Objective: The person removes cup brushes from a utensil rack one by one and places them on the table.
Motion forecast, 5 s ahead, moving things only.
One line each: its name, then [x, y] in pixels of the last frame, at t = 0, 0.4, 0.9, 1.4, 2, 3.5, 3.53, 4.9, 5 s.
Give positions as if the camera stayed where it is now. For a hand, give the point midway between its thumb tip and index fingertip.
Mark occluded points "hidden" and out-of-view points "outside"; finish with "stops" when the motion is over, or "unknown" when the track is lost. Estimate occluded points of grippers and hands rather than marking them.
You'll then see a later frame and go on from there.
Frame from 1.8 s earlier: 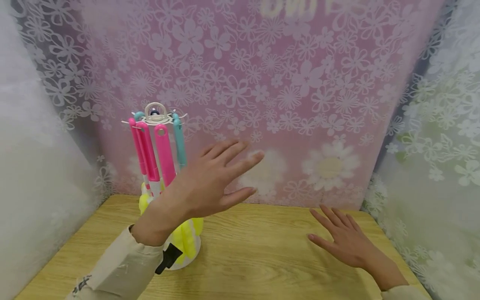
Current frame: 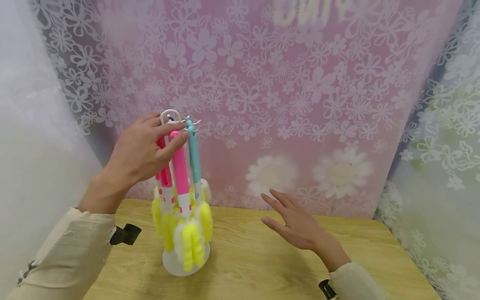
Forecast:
teal-handled yellow sponge brush: [197, 182] [197, 182] [197, 181] [197, 178] [224, 179] [252, 253] stops
right hand: [267, 206] [232, 183] [206, 173] [198, 174] [225, 173] [255, 236] [255, 237] [255, 238] [257, 233]

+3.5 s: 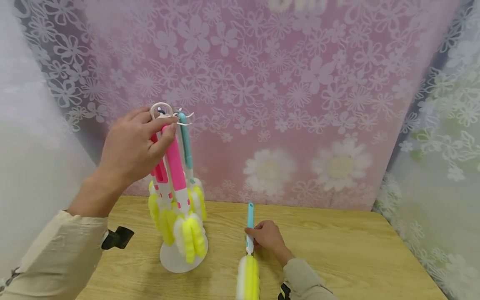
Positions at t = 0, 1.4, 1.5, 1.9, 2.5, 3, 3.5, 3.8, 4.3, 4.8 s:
teal-handled yellow sponge brush: [190, 170] [190, 170] [190, 170] [190, 170] [190, 170] [186, 175] [186, 175] [190, 174] [232, 167] [274, 192]
right hand: [253, 233] [253, 234] [256, 229] [248, 201] [215, 182] [196, 166] [189, 168] [194, 167] [235, 157] [276, 175]

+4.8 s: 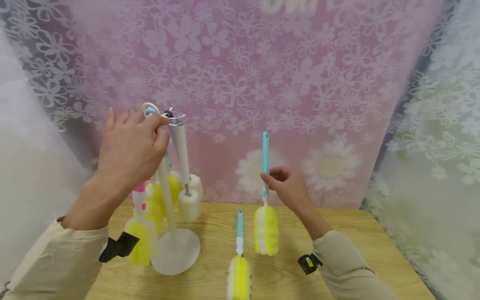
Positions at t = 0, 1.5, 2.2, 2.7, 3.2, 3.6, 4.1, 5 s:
teal-handled yellow sponge brush: [265, 194] [262, 249] stops
white-handled white sponge brush: [185, 171] [185, 171] [185, 171] [185, 171] [177, 181] [179, 179] [189, 175] [289, 230]
left hand: [170, 124] [168, 126] [165, 127] [158, 130] [169, 132] [168, 130] [164, 132] [168, 128]
right hand: [268, 175] [263, 237] [269, 228] [238, 193] [190, 179] [187, 179] [196, 176] [294, 215]

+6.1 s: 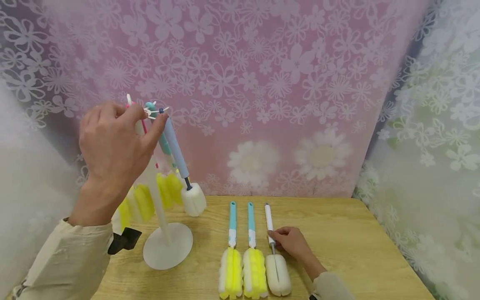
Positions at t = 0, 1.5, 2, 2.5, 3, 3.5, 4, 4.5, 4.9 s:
blue-handled white sponge brush: [181, 165] [181, 165] [173, 178] [171, 177] [183, 172] [253, 167] [301, 196] [304, 233] [297, 242]
left hand: [158, 121] [155, 120] [156, 119] [156, 118] [154, 119] [151, 120] [151, 123] [149, 127] [150, 121]
right hand: [274, 233] [204, 170] [183, 168] [178, 171] [193, 166] [260, 160] [304, 182] [306, 215] [299, 225]

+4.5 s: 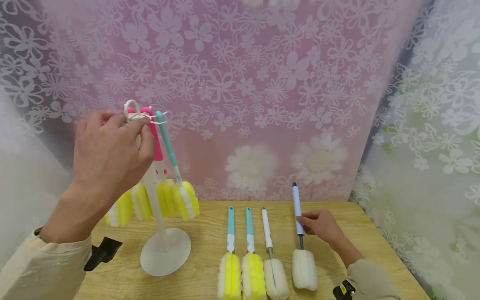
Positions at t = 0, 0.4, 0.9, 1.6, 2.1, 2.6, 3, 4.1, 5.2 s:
blue-handled white sponge brush: [300, 235] [293, 243] [290, 246] [289, 247] [279, 241] stops
teal-handled yellow and white sponge brush: [176, 167] [176, 167] [176, 167] [176, 167] [176, 167] [176, 167] [176, 167] [164, 180] [206, 195]
left hand: [150, 130] [151, 125] [151, 125] [150, 123] [146, 123] [140, 123] [136, 125] [145, 128] [146, 129]
right hand: [303, 217] [296, 227] [291, 232] [295, 232] [301, 221] [284, 204] [249, 186] [168, 168] [215, 175]

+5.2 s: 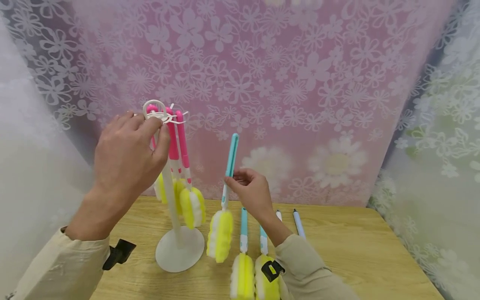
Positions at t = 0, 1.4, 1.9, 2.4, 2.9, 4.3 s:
teal-handled yellow and white sponge brush: [226, 196] [223, 250] stops
pink-handled yellow sponge brush: [187, 169] [187, 169] [187, 169] [187, 169] [187, 169] [182, 178]
left hand: [170, 129] [168, 128] [165, 131] [160, 130] [165, 128] [170, 127]
right hand: [232, 175] [234, 233] [235, 223] [240, 209] [228, 198] [184, 173]

